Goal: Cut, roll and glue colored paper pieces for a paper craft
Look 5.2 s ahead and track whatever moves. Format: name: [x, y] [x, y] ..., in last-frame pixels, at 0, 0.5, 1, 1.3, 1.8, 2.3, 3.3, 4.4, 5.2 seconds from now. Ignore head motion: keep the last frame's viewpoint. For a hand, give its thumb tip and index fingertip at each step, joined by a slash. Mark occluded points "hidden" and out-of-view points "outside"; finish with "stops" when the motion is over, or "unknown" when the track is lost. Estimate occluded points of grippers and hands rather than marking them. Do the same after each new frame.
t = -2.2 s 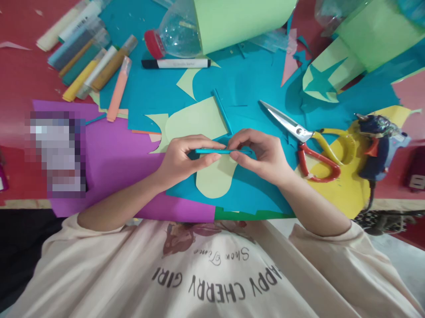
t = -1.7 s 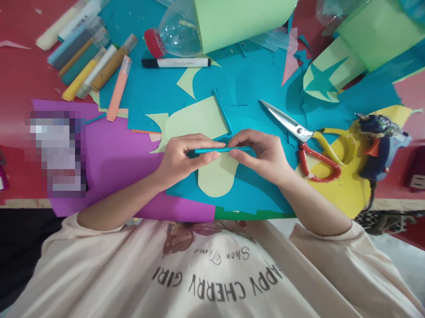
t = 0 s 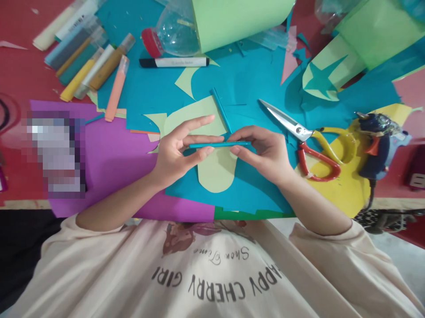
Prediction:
light green rounded paper piece with blue rolled edge: [217, 166] [216, 166] [218, 164] [217, 166] [219, 168] [219, 165] [217, 166] [213, 166] [224, 158]
left hand: [216, 151]/[213, 119] [213, 151]/[210, 120] [216, 149]/[217, 145] [219, 151]/[220, 146] [220, 151]/[219, 149] [218, 151]/[220, 144] [209, 147]/[214, 124] [208, 134]/[203, 125] [159, 92]/[156, 117]
right hand: [227, 149]/[225, 147] [227, 153]/[221, 148] [230, 150]/[222, 145] [228, 155]/[218, 145] [230, 155]/[218, 148] [231, 148]/[221, 146] [231, 145]/[219, 142] [227, 141]/[224, 141] [235, 128]/[229, 130]

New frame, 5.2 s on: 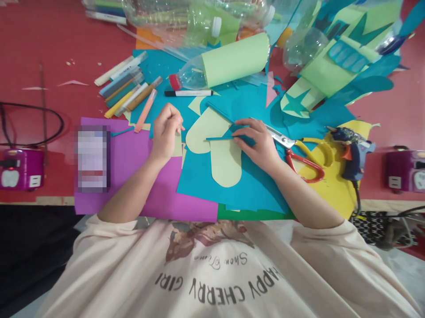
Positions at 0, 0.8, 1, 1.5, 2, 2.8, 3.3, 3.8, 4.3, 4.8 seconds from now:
light green rounded paper piece with blue rolled edge: [226, 161] [220, 160] [215, 166] [192, 167] [161, 153] stops
light green rounded paper piece with blue rolled edge: [205, 129] [196, 166] [191, 172] [167, 170] [125, 134] [131, 132] stops
large blue paper sheet: [244, 175] [244, 175] [244, 175] [244, 175] [244, 175] [219, 164] [226, 152] [226, 155] [228, 160] [223, 166]
left hand: [182, 110]/[176, 128] [216, 154]/[215, 132] [211, 149]/[214, 140] [187, 141]/[195, 144] [163, 121]/[177, 126] [188, 129]/[195, 133] [189, 131]/[194, 125] [178, 118]/[184, 119] [195, 138]/[201, 122] [191, 129]/[193, 132]
right hand: [234, 138]/[230, 140] [232, 140]/[229, 142] [226, 149]/[222, 149] [238, 137]/[235, 132] [238, 142]/[240, 139] [240, 148]/[243, 143] [259, 142]/[263, 148] [269, 153]/[264, 145] [266, 180]/[269, 168] [287, 158]/[304, 137]

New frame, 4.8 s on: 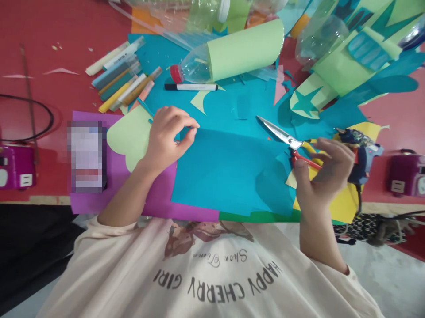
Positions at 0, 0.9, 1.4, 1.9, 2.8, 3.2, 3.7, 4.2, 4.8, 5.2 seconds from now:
large blue paper sheet: [230, 171] [235, 166] [235, 162] [237, 166] [223, 140] [225, 154] [231, 165] [233, 168] [231, 173] [228, 171]
left hand: [194, 128]/[196, 130] [174, 108]/[173, 117] [190, 123]/[191, 125] [205, 134]/[204, 122] [169, 144]/[175, 142] [215, 180]/[224, 168] [227, 185]/[238, 164] [223, 172]/[232, 147] [227, 183]/[232, 159] [224, 176]/[224, 148]
right hand: [294, 161]/[314, 140] [250, 133]/[237, 133] [250, 128]/[237, 127] [245, 133]/[234, 138] [270, 132]/[271, 129] [267, 133]/[260, 133] [270, 143]/[252, 142] [263, 146]/[251, 139] [232, 172]/[232, 145] [230, 173]/[229, 150]

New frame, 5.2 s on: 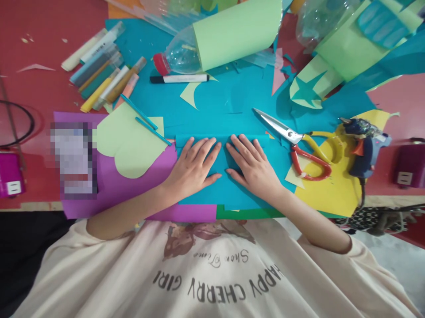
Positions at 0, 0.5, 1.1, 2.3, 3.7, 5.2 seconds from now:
right hand: [226, 171]/[224, 147] [227, 169]/[222, 145] [225, 170]/[222, 145] [225, 169]/[220, 144] [225, 168]/[221, 144] [225, 160]/[222, 148]

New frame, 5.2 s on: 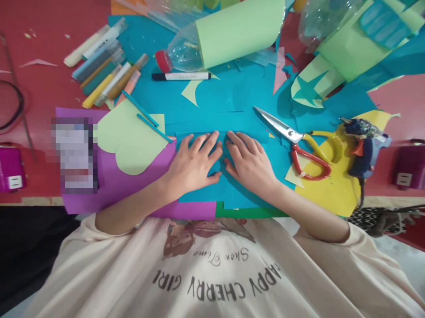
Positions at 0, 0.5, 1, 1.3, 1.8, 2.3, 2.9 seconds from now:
left hand: [217, 167]/[220, 146] [217, 167]/[220, 146] [216, 165]/[213, 144] [208, 165]/[206, 143] [202, 165]/[197, 143] [196, 164]/[193, 143] [191, 161]/[187, 144]
right hand: [225, 158]/[222, 147] [227, 155]/[220, 150] [232, 152]/[228, 151] [234, 152]/[232, 152] [254, 151]/[251, 151] [261, 152]/[258, 152] [258, 150]/[259, 148]

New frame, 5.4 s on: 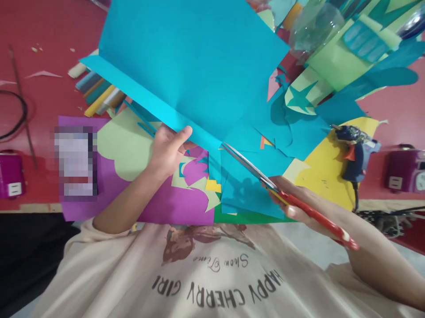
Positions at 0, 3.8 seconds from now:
large blue paper sheet: [193, 64] [218, 89]
left hand: [196, 127]/[194, 123] [204, 151]/[195, 156]

